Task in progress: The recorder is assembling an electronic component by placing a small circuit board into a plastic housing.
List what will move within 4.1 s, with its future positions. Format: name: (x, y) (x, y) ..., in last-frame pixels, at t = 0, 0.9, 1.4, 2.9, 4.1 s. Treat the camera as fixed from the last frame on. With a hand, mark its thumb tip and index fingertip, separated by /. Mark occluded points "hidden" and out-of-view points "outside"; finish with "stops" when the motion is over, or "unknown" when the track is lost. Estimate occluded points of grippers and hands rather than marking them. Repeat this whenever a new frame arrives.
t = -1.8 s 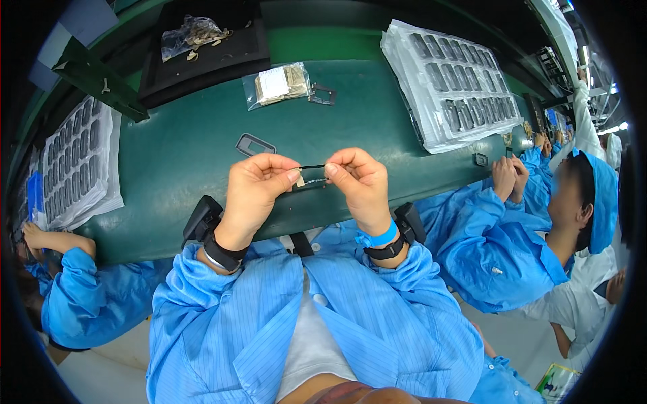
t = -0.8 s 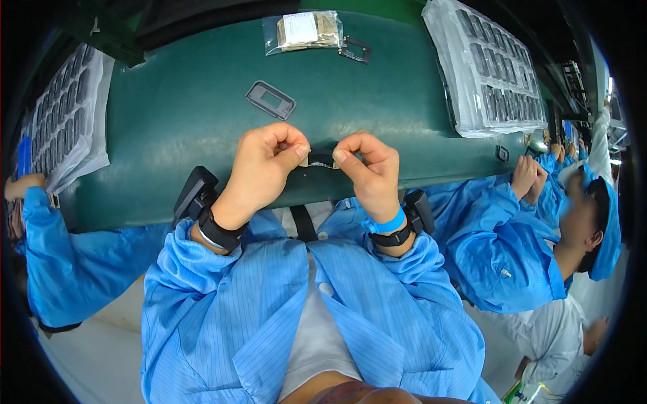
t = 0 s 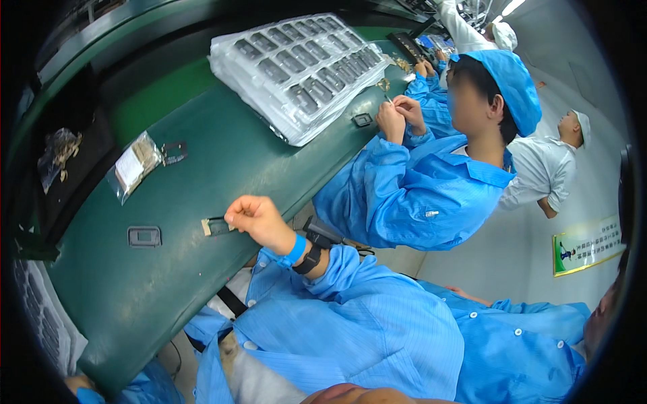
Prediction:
thin black flexible circuit board: (218, 225) (213, 229) (212, 223) (216, 214) (191, 266)
left hand: (199, 358)/(198, 355) (186, 340)/(185, 338) (192, 352)/(191, 351) (217, 381)/(216, 378) (174, 262)/(177, 262)
right hand: (227, 216)/(228, 218) (220, 221)/(222, 223) (219, 214)/(221, 215) (227, 205)/(227, 207) (198, 253)/(196, 250)

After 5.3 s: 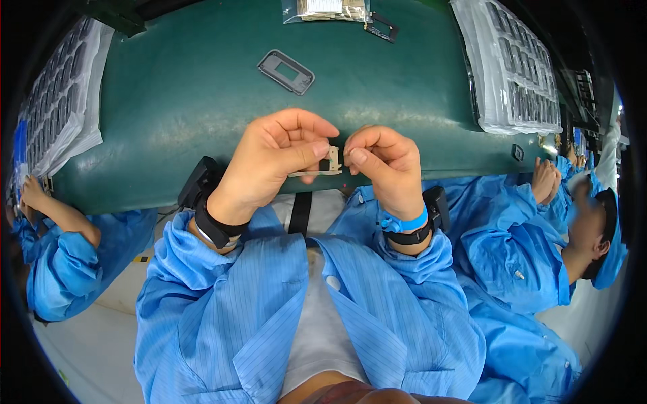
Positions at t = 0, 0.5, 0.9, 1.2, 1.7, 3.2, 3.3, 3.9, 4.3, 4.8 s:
thin black flexible circuit board: (321, 162) (321, 134) (331, 121) (334, 124) (332, 148) (375, 111) (370, 121) (351, 148) (340, 142) (338, 142)
left hand: (325, 146)/(331, 135) (316, 123)/(316, 107) (322, 141)/(321, 133) (328, 153)/(327, 148) (324, 156)/(329, 157) (256, 20)/(264, 19) (308, 88)/(315, 93) (330, 158)/(332, 168) (330, 158)/(329, 165) (324, 154)/(324, 164)
right hand: (355, 152)/(349, 146) (339, 147)/(336, 136) (352, 135)/(356, 130) (349, 151)/(350, 140) (348, 159)/(349, 152) (405, 100)/(398, 103) (402, 102)/(393, 105) (373, 122)/(365, 117) (343, 162)/(349, 153) (339, 159)/(347, 154)

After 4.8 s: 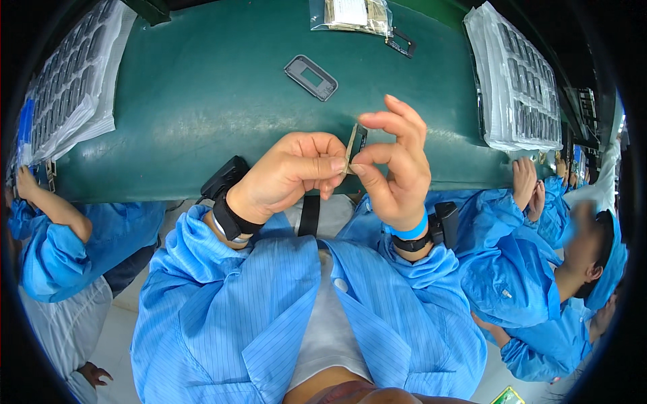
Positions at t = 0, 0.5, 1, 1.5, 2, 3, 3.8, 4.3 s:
thin black flexible circuit board: (356, 147) (327, 111) (282, 71) (310, 90) (351, 137) (359, 127) (376, 126) (385, 129)
gray plastic housing with window: (311, 78) (311, 78) (311, 78) (311, 78) (311, 78) (311, 78) (307, 78) (307, 93)
left hand: (342, 158)/(341, 168) (309, 121)/(309, 130) (277, 89)/(280, 93) (300, 110)/(306, 113) (325, 134)/(328, 124) (295, 107)/(299, 70) (288, 91)/(293, 66) (280, 97)/(294, 74)
right hand: (355, 164)/(363, 159) (444, 109)/(442, 112) outside (334, 114)/(334, 102) (372, 139)/(369, 133) (374, 123)/(376, 123) (394, 121)/(392, 122) (403, 126)/(400, 127)

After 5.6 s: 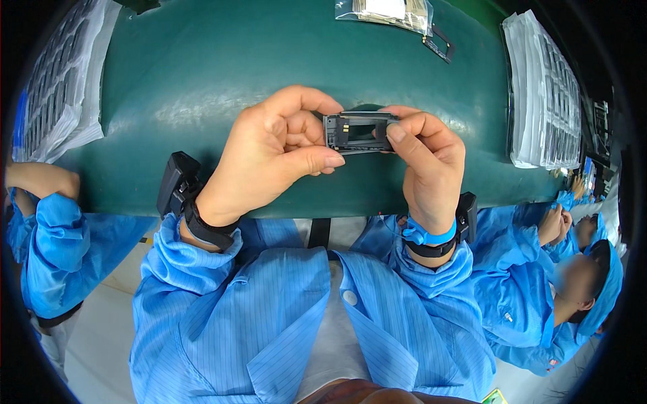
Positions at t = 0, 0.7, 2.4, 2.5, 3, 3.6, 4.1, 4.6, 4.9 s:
thin black flexible circuit board: (364, 132) (362, 134) (358, 133) stops
left hand: (335, 159)/(336, 108) (337, 157)/(334, 108) (329, 127)/(333, 107) (329, 127)/(333, 107) (325, 128)/(330, 107) (330, 123)/(330, 106) (324, 119)/(326, 101) (327, 119)/(332, 102) (331, 117)/(334, 93)
right hand: (392, 131)/(394, 136) (389, 132)/(390, 138) (386, 134)/(388, 139) (385, 134)/(388, 139) (382, 135)/(386, 142) (378, 139)/(385, 145) (374, 139)/(378, 143) stops

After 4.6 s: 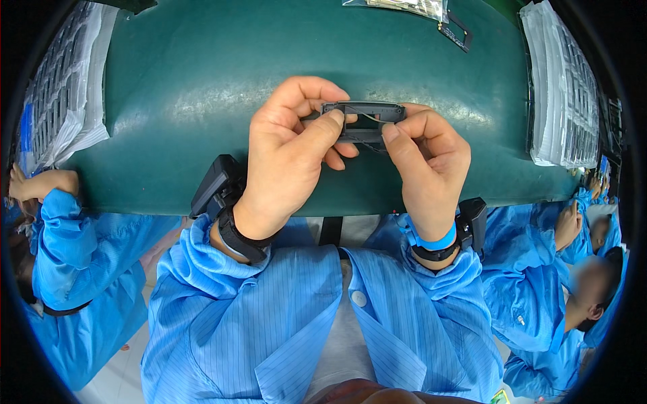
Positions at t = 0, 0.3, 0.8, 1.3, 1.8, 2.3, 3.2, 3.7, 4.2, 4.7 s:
thin black flexible circuit board: (364, 129) (366, 130) (367, 127) (364, 124) (368, 116) (367, 109) (365, 105) (363, 102) (364, 101) (368, 108)
gray plastic housing with window: (363, 121) (365, 120) (366, 116) (362, 113) (366, 109) (365, 106) (360, 99) (359, 101) (361, 100) (366, 108)
left hand: (338, 113)/(342, 94) (342, 111)/(345, 84) (345, 100)/(353, 88) (345, 97)/(351, 85) (347, 94)/(351, 80) (344, 106)/(349, 90) (336, 101)/(339, 83) (335, 96)/(337, 78) (336, 94)/(341, 78) (342, 99)/(349, 84)
right hand: (389, 131)/(394, 136) (390, 130)/(395, 137) (388, 129)/(393, 136) (386, 128)/(391, 135) (389, 122)/(393, 126) (397, 102)/(396, 105) (404, 107)/(400, 101) (411, 98)/(422, 84) (403, 91)/(405, 68) (400, 81)/(389, 76)

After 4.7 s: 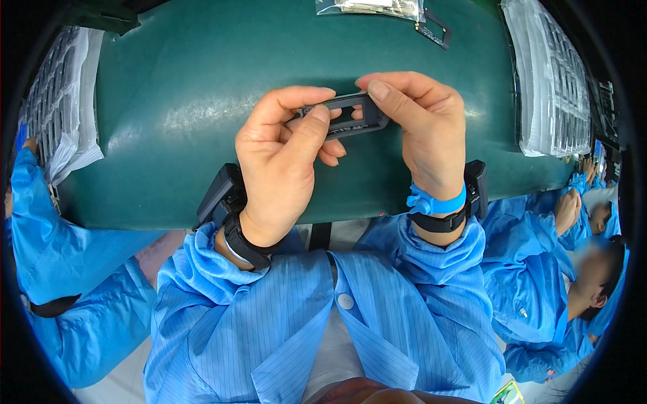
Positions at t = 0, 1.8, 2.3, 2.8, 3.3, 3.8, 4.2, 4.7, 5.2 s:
thin black flexible circuit board: (347, 115) (355, 117) (350, 105) (358, 105) (349, 110) (353, 103) (359, 106) (356, 104) (351, 106)
gray plastic housing with window: (345, 115) (354, 116) (348, 104) (358, 105) (348, 111) (350, 102) (357, 105) (353, 103) (349, 105)
left hand: (320, 109)/(327, 94) (383, 113)/(359, 96) (383, 106)/(346, 78) (375, 100)/(359, 80) (327, 87)/(347, 85) (344, 85)/(348, 75) (348, 95)/(354, 80) (331, 87)/(346, 78) (327, 87)/(342, 77)
right hand: (376, 86)/(366, 81) (400, 110)/(398, 96) (399, 100)/(395, 89) (405, 100)/(403, 88) (390, 104)/(385, 92) (385, 102)/(383, 77) (389, 101)/(388, 82) (385, 100)/(383, 80) (381, 99)/(380, 82)

